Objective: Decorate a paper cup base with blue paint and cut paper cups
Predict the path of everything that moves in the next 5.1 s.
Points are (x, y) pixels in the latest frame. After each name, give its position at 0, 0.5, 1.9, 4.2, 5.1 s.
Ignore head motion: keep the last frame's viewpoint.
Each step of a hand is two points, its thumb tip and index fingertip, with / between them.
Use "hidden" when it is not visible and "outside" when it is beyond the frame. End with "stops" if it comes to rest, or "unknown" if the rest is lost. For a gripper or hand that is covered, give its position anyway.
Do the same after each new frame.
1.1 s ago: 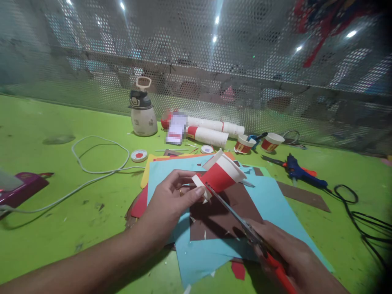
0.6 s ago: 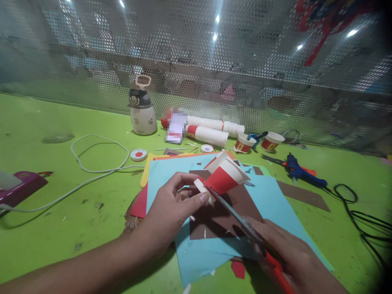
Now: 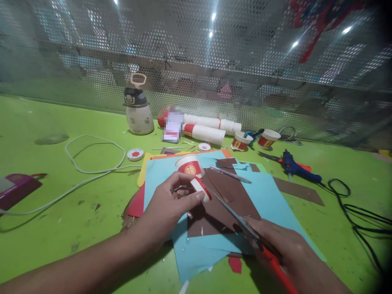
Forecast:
scissors with red and yellow handles: (251, 234) (238, 219) (238, 223) (238, 223) (241, 226)
white paper cup base with red edge: (201, 189) (169, 158) (175, 165) (181, 168) (195, 171)
red and white paper cup upper section: (190, 167) (190, 167) (267, 119) (248, 127) (248, 127)
left hand: (207, 191)/(196, 184) (168, 152)/(170, 153) (178, 161)/(179, 156) (184, 160)/(185, 152) (194, 173)/(198, 151)
right hand: (247, 248)/(231, 225) (244, 236)/(236, 216) (266, 122)/(270, 119) (269, 168)/(268, 162) (248, 239)/(241, 222)

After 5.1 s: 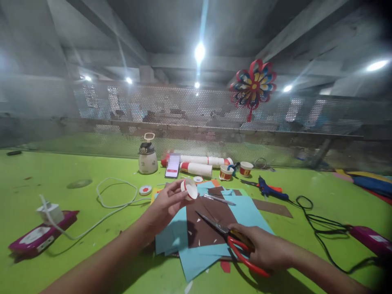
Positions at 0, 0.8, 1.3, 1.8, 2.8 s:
scissors with red and yellow handles: (227, 234) (227, 214) (223, 222) stops
white paper cup base with red edge: (189, 189) (189, 191) (188, 196) (190, 197) (191, 198)
left hand: (188, 189)/(190, 179) (198, 197)/(190, 184) (192, 193)/(188, 185) (196, 198)/(191, 191) (198, 198)/(193, 193)
right hand: (234, 245)/(229, 235) (223, 232)/(221, 219) (222, 243)/(218, 228) (224, 243)/(220, 227) (227, 241)/(221, 226)

